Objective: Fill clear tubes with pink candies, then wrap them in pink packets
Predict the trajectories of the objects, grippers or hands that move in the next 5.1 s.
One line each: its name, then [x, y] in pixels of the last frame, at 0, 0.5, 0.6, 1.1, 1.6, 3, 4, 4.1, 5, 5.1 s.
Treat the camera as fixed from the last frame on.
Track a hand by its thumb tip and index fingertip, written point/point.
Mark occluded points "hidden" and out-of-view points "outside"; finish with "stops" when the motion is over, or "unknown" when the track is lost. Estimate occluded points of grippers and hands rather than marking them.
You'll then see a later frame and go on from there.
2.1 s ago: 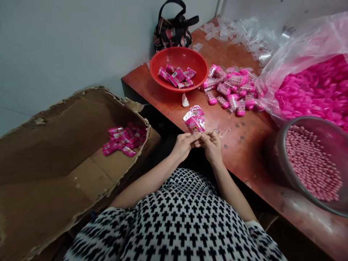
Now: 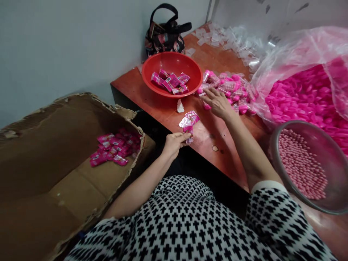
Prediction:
clear candy tube with pink cap: [206, 103] [206, 119] [199, 137] [198, 145] [201, 145] [197, 144] [204, 147] [204, 147] [203, 152] [204, 152]
pink printed packet sleeve: [188, 133] [178, 128] [181, 128] [190, 135] [197, 129] [193, 133] [196, 133] [196, 132] [200, 134] [200, 134]
left hand: [192, 133]/[188, 137] [177, 123]/[179, 126] [179, 124]/[181, 126] [193, 128]/[192, 135] [204, 136]/[198, 142] [201, 140]/[198, 144] [207, 144]/[204, 146] [207, 143]/[203, 144] [207, 145]/[201, 150] [206, 145]/[201, 150]
right hand: [208, 104]/[201, 100] [204, 123]/[205, 124] [198, 138]/[199, 140] [196, 146]/[196, 146] [199, 144]/[199, 146] [201, 150]/[204, 148] [207, 152]/[208, 153] [206, 153]/[207, 153] [207, 149]/[203, 144] [207, 148]/[203, 144]

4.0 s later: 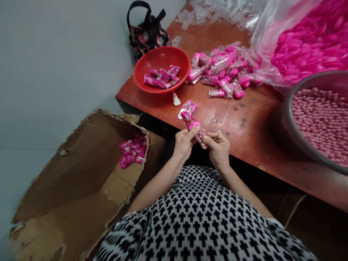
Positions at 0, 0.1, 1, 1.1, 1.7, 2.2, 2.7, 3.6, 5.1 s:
clear candy tube with pink cap: [197, 131] [196, 131] [197, 136] [198, 136] [196, 137] [188, 137] [195, 131] hidden hidden
pink printed packet sleeve: [189, 120] [188, 119] [192, 119] [193, 120] [192, 121] [186, 120] [191, 120] [118, 142] hidden
left hand: [200, 127]/[200, 131] [199, 126]/[199, 129] [199, 128]/[198, 135] [199, 129]/[198, 136] [195, 134]/[200, 137] [180, 128]/[190, 135] [188, 123]/[196, 126] [147, 128]/[155, 120] [198, 125]/[200, 127]
right hand: [203, 136]/[206, 137] [202, 137]/[206, 137] [203, 133]/[200, 129] [203, 132]/[200, 129] [204, 128]/[204, 131] [198, 154]/[195, 156] [199, 138]/[201, 137] [201, 124]/[204, 127] [197, 124]/[195, 116]

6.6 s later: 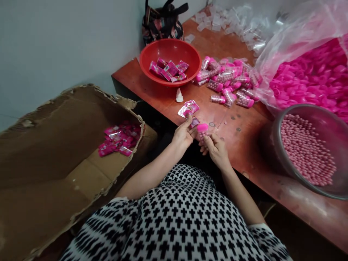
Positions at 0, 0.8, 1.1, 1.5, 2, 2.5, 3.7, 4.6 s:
pink printed packet sleeve: [192, 120] [192, 121] [191, 120] [193, 121] [196, 123] [199, 116] [199, 115] [197, 122]
clear candy tube with pink cap: [203, 133] [210, 128] [215, 129] [208, 133] [204, 132] [203, 132] [205, 132] [202, 135]
left hand: [191, 115]/[192, 118] [189, 115]/[191, 118] [189, 116]/[190, 118] [190, 117]/[192, 119] [194, 117]/[194, 120] [205, 121]/[202, 123] [205, 124]/[203, 132] [205, 132]/[201, 139]
right hand: [204, 136]/[202, 139] [212, 133]/[210, 129] [219, 132]/[222, 126] [208, 135]/[209, 136] [203, 133]/[204, 135] [201, 135]/[203, 135] [204, 133]/[204, 136] [201, 137]/[202, 140]

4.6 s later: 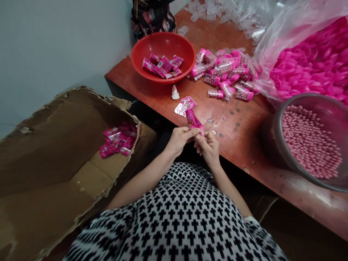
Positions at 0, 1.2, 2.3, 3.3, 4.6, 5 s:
pink printed packet sleeve: [193, 120] [195, 122] [196, 121] [197, 120] [199, 123] [199, 125]
left hand: [201, 129]/[198, 136] [202, 131]/[200, 137] [200, 134]/[201, 140] [191, 131]/[194, 129] [192, 131]/[194, 133] [193, 135]/[194, 138]

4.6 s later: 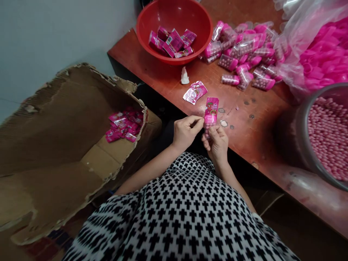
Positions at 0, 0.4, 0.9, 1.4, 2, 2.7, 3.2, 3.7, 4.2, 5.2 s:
pink printed packet sleeve: [211, 111] [211, 114] [205, 110] [214, 112] [244, 115] [233, 131] [224, 131] [107, 104] hidden hidden
clear candy tube with pink cap: [209, 125] [211, 128] [205, 124] [215, 126] [243, 128] [233, 143] [225, 139] hidden hidden hidden
pink printed packet sleeve: hidden hidden hidden hidden hidden hidden hidden hidden [194, 93] [202, 92]
left hand: [203, 120]/[204, 123] [203, 124]/[204, 128] [203, 116]/[206, 122] [223, 127]/[218, 131] [250, 126]/[242, 131] [239, 139]/[230, 141] [231, 141]/[222, 147] [128, 106]/[153, 98] [195, 95]/[196, 92] [199, 95]/[198, 89]
right hand: [211, 126]/[210, 132] [212, 128]/[211, 132] [208, 127]/[206, 130] [219, 131]/[215, 131] [246, 131]/[236, 128] [228, 150]/[229, 146] [227, 144]/[229, 142] [192, 122]/[196, 124] [206, 110]/[208, 116] [205, 89]/[212, 82]

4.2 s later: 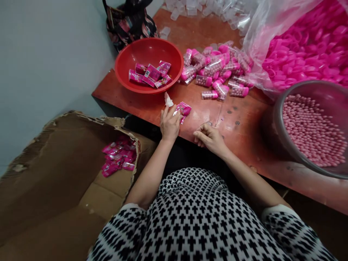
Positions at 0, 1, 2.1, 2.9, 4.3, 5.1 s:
pink printed packet sleeve: [181, 114] [187, 114] [178, 124] [186, 130] [196, 125] [188, 125]
clear candy tube with pink cap: hidden hidden hidden [208, 124] [201, 140] [197, 137]
left hand: [182, 115]/[183, 112] [185, 118]/[183, 112] [182, 121]/[181, 126] [187, 127]/[186, 133] [203, 134]/[200, 139] [195, 131]/[196, 134]
right hand: [194, 131]/[198, 135] [189, 112]/[194, 103] [220, 89]/[222, 88] [206, 125]/[207, 125] [200, 140]/[200, 144] [201, 144]/[205, 140]

